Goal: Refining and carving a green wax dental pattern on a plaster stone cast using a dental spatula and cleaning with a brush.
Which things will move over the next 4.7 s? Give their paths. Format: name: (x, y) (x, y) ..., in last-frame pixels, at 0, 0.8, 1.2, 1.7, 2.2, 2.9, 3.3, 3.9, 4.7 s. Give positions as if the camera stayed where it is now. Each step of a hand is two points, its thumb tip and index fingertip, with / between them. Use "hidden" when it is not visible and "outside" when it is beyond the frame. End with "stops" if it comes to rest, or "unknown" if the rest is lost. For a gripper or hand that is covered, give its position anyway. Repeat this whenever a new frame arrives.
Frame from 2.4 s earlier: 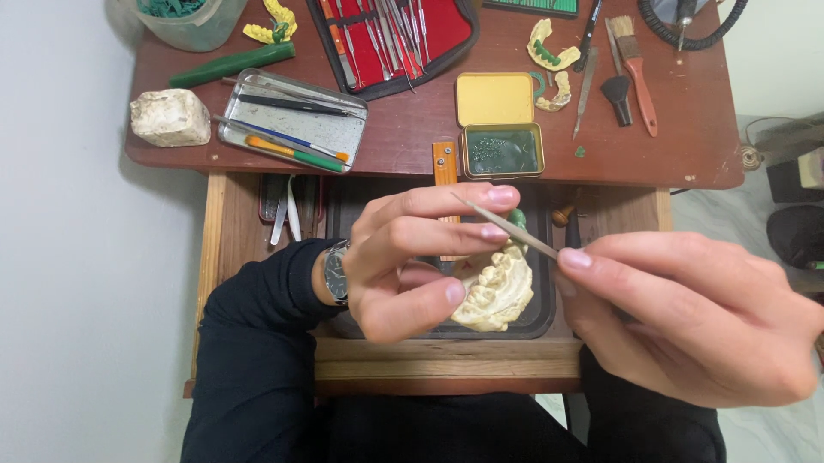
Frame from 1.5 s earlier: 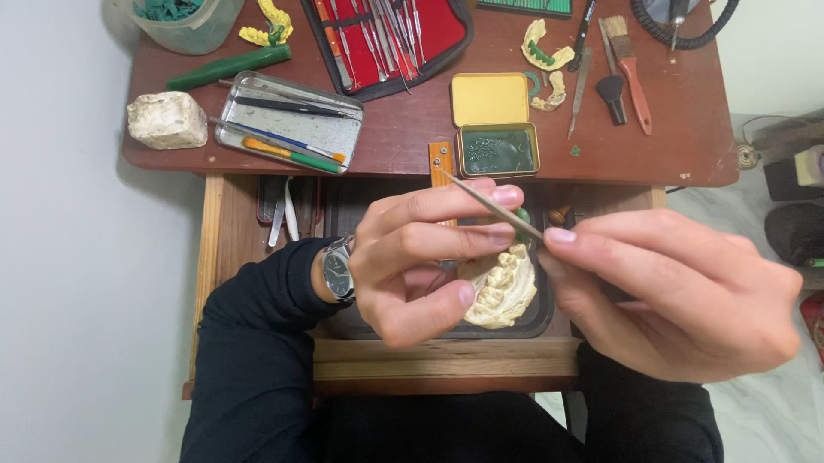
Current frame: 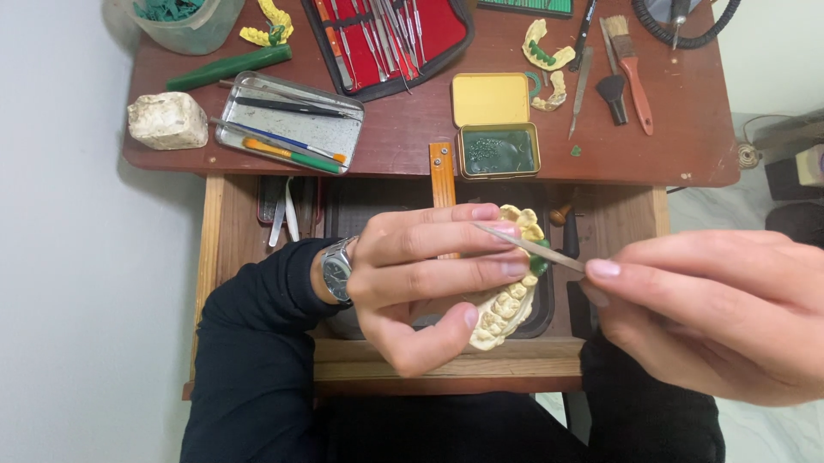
yellow plaster dental cast: (509, 286) (503, 299) (500, 297) (509, 293) (506, 301) (503, 304) (503, 302) (506, 297) (506, 295)
green wax tooth pattern: (539, 260) (535, 276) (531, 275) (541, 277) (541, 285) (537, 290) (536, 288) (532, 305) (540, 288)
pointed metal needle file: (569, 262) (596, 244) (596, 279) (556, 268) (611, 278) (579, 271) (556, 271) (598, 299) (587, 291)
left hand: (487, 297)/(466, 320) (475, 321)/(440, 324) (475, 319)/(435, 319) (483, 304)/(450, 319) (487, 306)/(442, 323) (478, 313)/(436, 324) (479, 309)/(435, 322) (469, 322)/(431, 327) (471, 298)/(441, 312)
right hand: (604, 302)/(600, 264) (619, 266)/(632, 238) (622, 295)/(627, 279) (591, 297)/(595, 264) (643, 300)/(649, 275) (607, 287)/(604, 259) (595, 303)/(589, 270) (626, 306)/(622, 287) (618, 302)/(612, 277)

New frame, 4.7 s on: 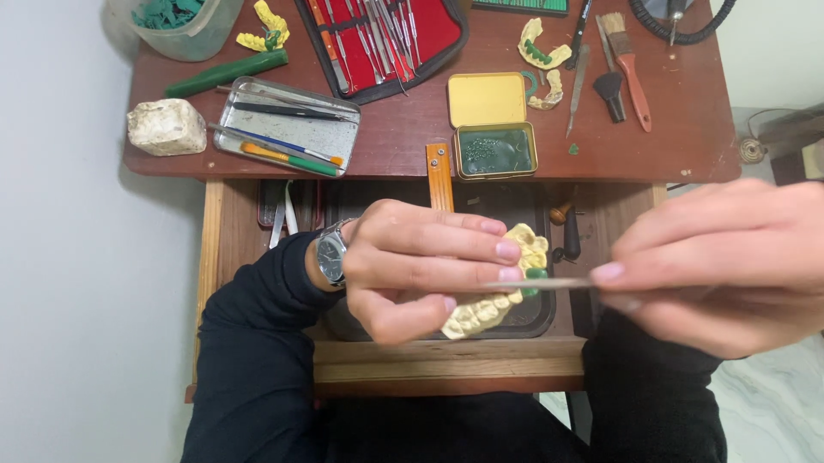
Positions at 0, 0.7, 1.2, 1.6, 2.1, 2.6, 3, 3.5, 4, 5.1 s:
yellow plaster dental cast: (500, 291) (456, 176) (473, 163) (483, 153) (481, 155) (477, 154) (483, 155) (484, 162) (488, 209) (541, 247)
green wax tooth pattern: (533, 283) (503, 181) (497, 202) (504, 185) (499, 189) (502, 187) (496, 192) (490, 197) (479, 238) (529, 271)
pointed metal needle file: (577, 283) (597, 103) (577, 98) stops
small black dusting brush: (610, 95) (611, 91) (612, 90) (578, 181) (547, 229) (506, 251) (537, 194) (547, 219) (601, 78) (583, 90)
left hand: (466, 294)/(436, 308) (467, 204)/(422, 127) (460, 197)/(475, 88) (473, 180)/(497, 86) (466, 179)/(497, 86) (469, 180)/(485, 85) (473, 175)/(487, 82) (466, 170)/(483, 101) (472, 192)/(494, 177) (508, 264)/(498, 224)
right hand: (612, 296)/(606, 271) (592, 90)/(597, 75) (617, 108)/(639, 102) (576, 206)/(613, 166) (553, 241)/(562, 217) (523, 257)/(514, 245) (546, 216)/(558, 195) (559, 225)/(555, 205) (609, 82)/(623, 84) (569, 273)/(598, 226)

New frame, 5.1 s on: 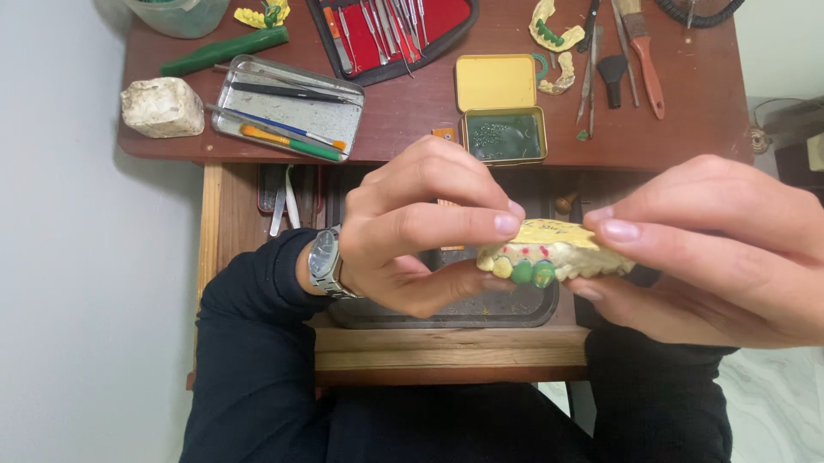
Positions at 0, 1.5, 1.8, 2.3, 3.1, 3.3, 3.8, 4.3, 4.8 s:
yellow plaster dental cast: (554, 250) (473, 73) (396, 118) (383, 125) (391, 126) stops
green wax tooth pattern: (537, 273) (493, 221) (509, 222) (499, 241) (509, 247) (506, 259) (512, 261) (513, 260) (494, 195)
left hand: (515, 265)/(508, 224) (501, 232)/(483, 230) (507, 237)/(488, 210) (500, 269)/(476, 245) (511, 260)/(488, 250) (506, 269)/(485, 261) (496, 278)/(495, 272) (509, 281)/(498, 278) (490, 214)/(479, 187)
right hand: (577, 274)/(610, 227) (486, 88)/(500, 49) (419, 118)/(423, 112) (399, 123)/(413, 119) (520, 226)/(517, 187) (509, 253)/(519, 228) (518, 259)/(524, 243) (520, 250)/(526, 237) (588, 136)/(605, 107)

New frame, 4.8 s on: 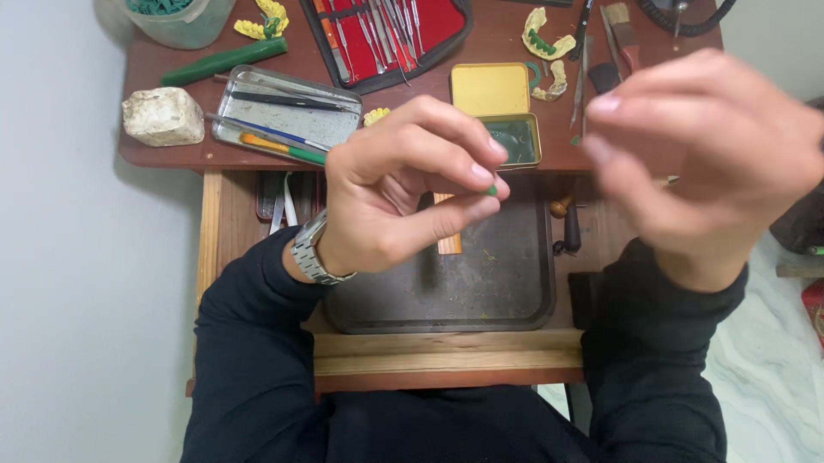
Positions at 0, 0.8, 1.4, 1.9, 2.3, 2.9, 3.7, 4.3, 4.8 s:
green wax tooth pattern: (492, 190) (490, 209) (481, 222) (484, 214) (492, 222) (494, 226) (487, 228) (486, 229) (482, 234)
pointed metal needle file: (585, 90) (587, 85) (624, 54) (731, 73) (620, 228) (605, 228) (593, 233) (585, 237) (585, 237)
left hand: (488, 210)/(477, 182) (483, 239)/(477, 189) (477, 256)/(467, 201) (488, 245)/(468, 213) (495, 245)/(476, 220) (497, 247)/(478, 226) (490, 248)/(469, 225) (488, 251)/(466, 227) (483, 262)/(461, 223)
right hand: (586, 132)/(603, 102) (592, 86)/(608, 82) (638, 44)/(638, 44) (753, 102)/(751, 61) (641, 234)/(651, 219) (631, 246)/(628, 222) (621, 246)/(617, 226) (617, 258)/(608, 233) (613, 254)/(608, 231)

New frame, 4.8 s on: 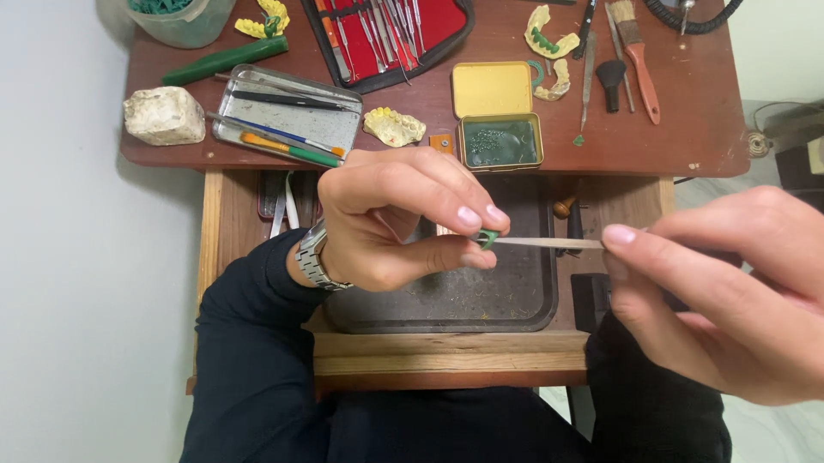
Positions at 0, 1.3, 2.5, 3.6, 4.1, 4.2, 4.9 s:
green wax tooth pattern: (487, 238) (488, 240) (488, 246) (489, 246) (496, 255) stops
pointed metal needle file: (591, 243) (591, 247) (591, 247) (670, 259) (630, 254) (628, 257) (604, 258)
left hand: (488, 266)/(466, 228) (491, 266)/(469, 231) (490, 272)/(467, 239) (487, 269)/(479, 230) (488, 284)/(483, 240) (490, 282)/(482, 247) (492, 284)/(486, 251)
right hand: (618, 258)/(613, 235) (620, 265)/(614, 239) (616, 259)/(618, 234) (691, 270)/(701, 243) (654, 264)/(661, 235) (652, 271)/(652, 240) (628, 265)/(628, 242)

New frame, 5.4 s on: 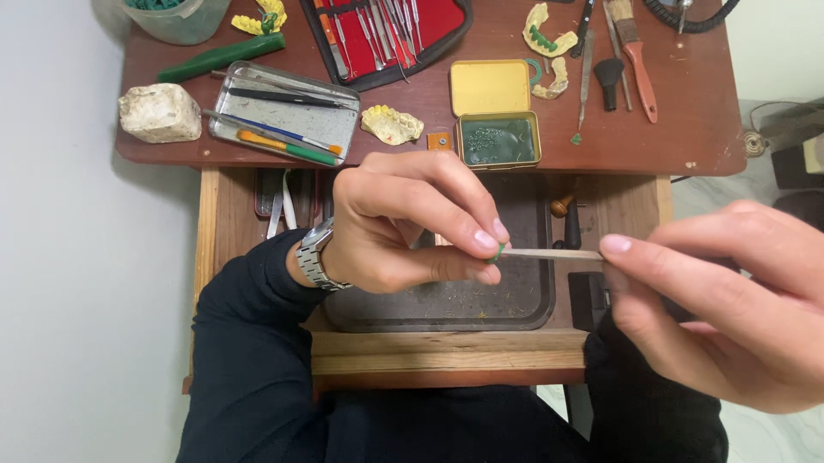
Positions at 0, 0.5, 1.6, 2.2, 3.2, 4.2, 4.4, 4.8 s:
pointed metal needle file: (592, 255) (585, 253) (623, 255) (616, 253) (582, 252) (577, 255) (573, 255) (606, 250)
left hand: (492, 279)/(479, 251) (490, 277)/(476, 249) (487, 276)/(461, 241) (487, 283)/(464, 249) (488, 283)/(465, 253) (488, 283)/(459, 250) stops
right hand: (623, 274)/(616, 242) (612, 271)/(609, 242) (651, 278)/(652, 242) (641, 275)/(642, 240) (610, 267)/(607, 237) (607, 269)/(604, 239) (605, 271)/(598, 242) (629, 257)/(632, 234)

